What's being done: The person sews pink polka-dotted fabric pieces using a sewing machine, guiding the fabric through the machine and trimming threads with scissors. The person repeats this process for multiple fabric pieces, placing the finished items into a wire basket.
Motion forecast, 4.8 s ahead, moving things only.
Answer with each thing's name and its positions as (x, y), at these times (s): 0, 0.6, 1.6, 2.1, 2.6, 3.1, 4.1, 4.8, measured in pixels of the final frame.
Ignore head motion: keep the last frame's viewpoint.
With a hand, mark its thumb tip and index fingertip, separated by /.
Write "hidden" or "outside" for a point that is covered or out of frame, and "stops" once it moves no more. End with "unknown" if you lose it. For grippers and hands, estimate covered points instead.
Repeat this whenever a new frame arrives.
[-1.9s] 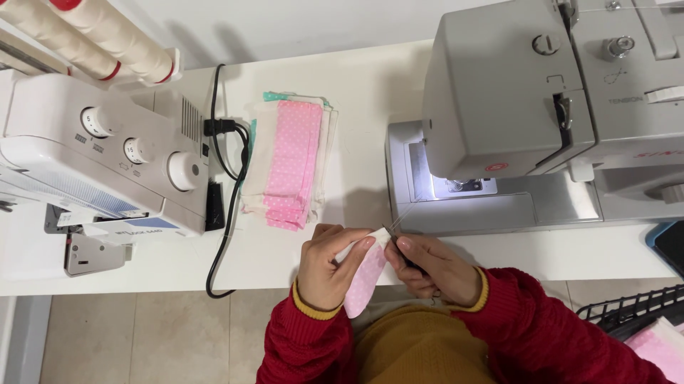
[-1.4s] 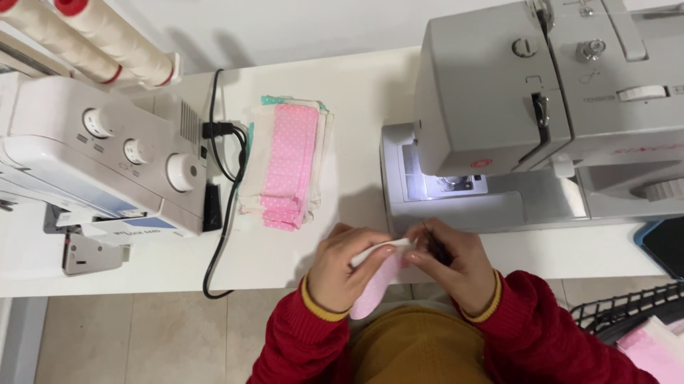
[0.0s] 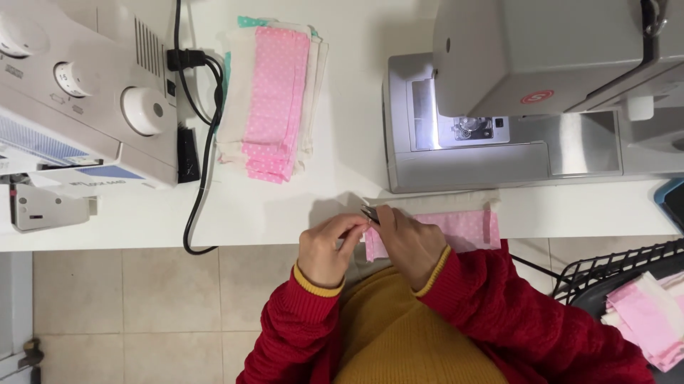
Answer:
pink polka-dot fabric piece: (444, 225) (427, 226) (525, 256) (656, 314) stops
pink polka-dot fabric piece: (269, 101) (269, 101) (269, 101) (275, 102) (242, 114) (417, 257) (446, 227) (461, 225)
black thread snips: (374, 217) (479, 224) (549, 205) stops
left hand: (361, 224)/(360, 218) (348, 114)/(353, 96) (263, 155)/(272, 138) (261, 152)/(260, 134) (221, 148)/(224, 136) (395, 263)/(399, 263) (455, 212)/(457, 196) (469, 183)/(471, 174)
right hand: (380, 224)/(386, 218) (464, 223)/(469, 207) (541, 271)/(539, 263) unknown

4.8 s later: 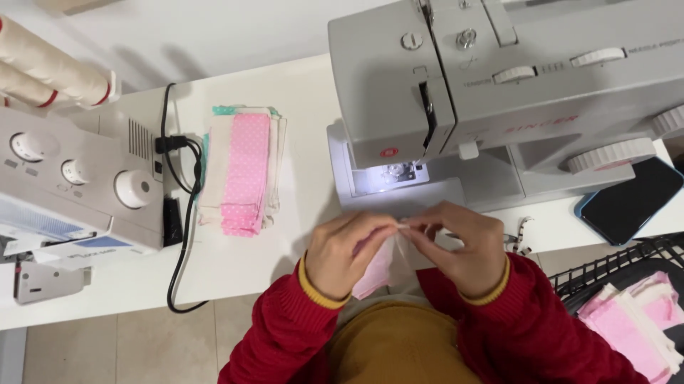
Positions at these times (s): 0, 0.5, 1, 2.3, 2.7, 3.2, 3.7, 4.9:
pink polka-dot fabric piece: (385, 265) (395, 227) (394, 224) (401, 230) (390, 208) (393, 207) (389, 203) (381, 225)
left hand: (388, 228)/(388, 221) (358, 185)/(367, 180) (325, 190)/(355, 174) (389, 219)/(398, 185) (386, 206)/(390, 177) (387, 203)/(385, 178) (377, 232)/(378, 200) (415, 286)/(408, 265)
right hand: (408, 232)/(409, 220) (412, 190)/(406, 183) (411, 192)/(403, 183) (418, 187)/(420, 182) (455, 146)/(452, 134) (444, 142)/(444, 125) (449, 218)/(447, 199) (428, 289)/(438, 288)

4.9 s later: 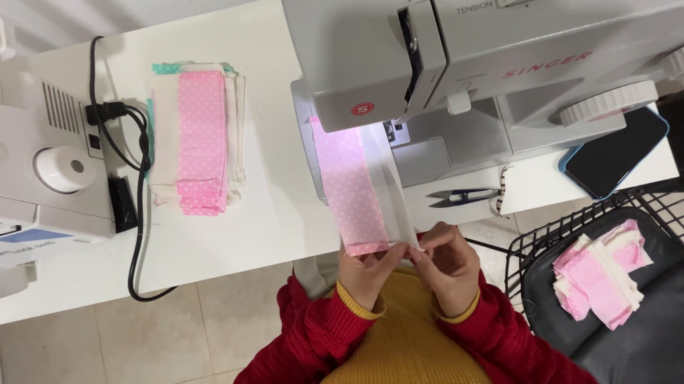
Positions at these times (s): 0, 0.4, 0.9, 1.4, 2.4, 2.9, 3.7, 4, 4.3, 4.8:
pink polka-dot fabric piece: (361, 187) (359, 188) (358, 188) (360, 190) (373, 193) (375, 190) (360, 185) (353, 175) (352, 176) (356, 183)
left hand: (401, 248)/(391, 227) (392, 254)/(389, 243) (390, 250)/(388, 238) (386, 253)/(384, 240) (379, 164)/(381, 131) (379, 159)/(382, 133) (459, 174)/(470, 147) (454, 187)/(457, 177) (453, 189)/(453, 179) (461, 194)/(455, 185)
right hand: (414, 250)/(424, 248) (407, 253)/(413, 246) (408, 260)/(413, 249) (423, 259)/(411, 246) (416, 258)/(406, 244) (416, 250)/(407, 236) (433, 223)/(431, 207) (454, 188)/(423, 210) (454, 192)/(426, 214) (448, 194)/(428, 221)

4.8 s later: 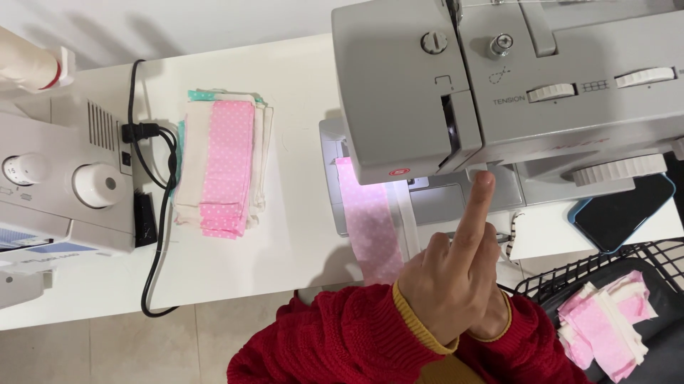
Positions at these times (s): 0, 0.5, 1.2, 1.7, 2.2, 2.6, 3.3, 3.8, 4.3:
pink polka-dot fabric piece: (377, 222) (379, 219) (394, 227) (397, 220) (395, 210) (391, 198) stops
left hand: (479, 242)/(474, 232) (472, 235)/(484, 211) (382, 214)/(394, 189) (384, 212)/(391, 190) (386, 213)/(392, 189) (386, 210)/(390, 189) (381, 212)/(386, 191) (377, 212)/(387, 192) (380, 204)/(382, 191)
right hand: (467, 240)/(446, 264) (446, 296)/(444, 283) (433, 303)/(427, 284) (430, 290)/(426, 276) (427, 276)/(423, 261) (421, 259)/(422, 251) (427, 244)/(421, 233) (425, 240)/(420, 231) (419, 231)/(414, 221)

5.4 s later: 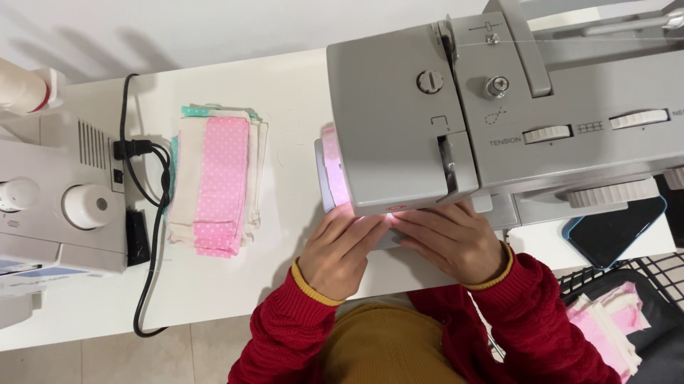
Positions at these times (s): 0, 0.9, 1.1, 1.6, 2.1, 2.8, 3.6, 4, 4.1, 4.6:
pink polka-dot fabric piece: (340, 179) (335, 169) (334, 168) (329, 151) (326, 147) (330, 147) (329, 149) (329, 148) (330, 146) (331, 161)
left hand: (355, 245)/(383, 217) (362, 235)/(375, 210) (363, 233)/(373, 213) (364, 220)/(369, 200) (363, 210)/(366, 186) (366, 211)/(367, 193) (365, 211)/(366, 190) (361, 209)/(350, 198) (357, 206)/(351, 181) (371, 222)/(358, 194)
right hand: (406, 240)/(398, 218) (412, 221)/(413, 207) (411, 218)/(413, 207) (425, 220)/(424, 207) (474, 214)/(471, 207) (487, 214)/(473, 205) (486, 209)/(468, 207) (516, 234)/(496, 217) (510, 239)/(485, 232) (462, 160)/(458, 145)

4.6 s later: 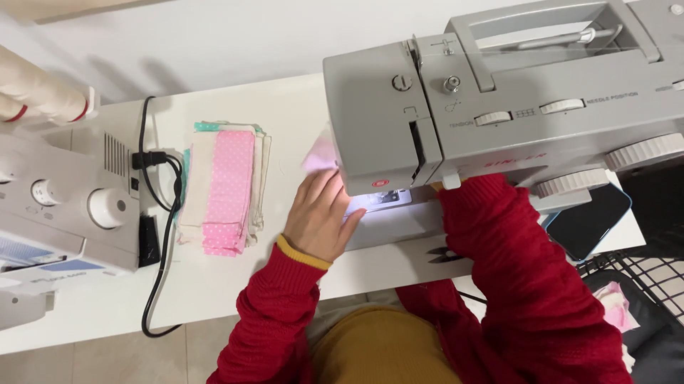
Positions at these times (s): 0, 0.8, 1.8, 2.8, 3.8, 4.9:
pink polka-dot fabric piece: (323, 156) (346, 207) (295, 278) (360, 286) (370, 276) (361, 279)
black thread snips: (447, 254) (444, 252) (314, 242) (423, 261) (311, 281) (382, 275)
left hand: (361, 211)/(348, 186) (340, 178)/(326, 170) (285, 260)/(274, 267) (318, 281)/(313, 276) (300, 282)/(296, 276) (289, 124)/(293, 110)
right hand: (444, 160)/(440, 146) (446, 260)/(439, 243) (325, 245)/(332, 234) (411, 253)/(418, 247) (319, 290)/(329, 277) (380, 274)/(380, 257)

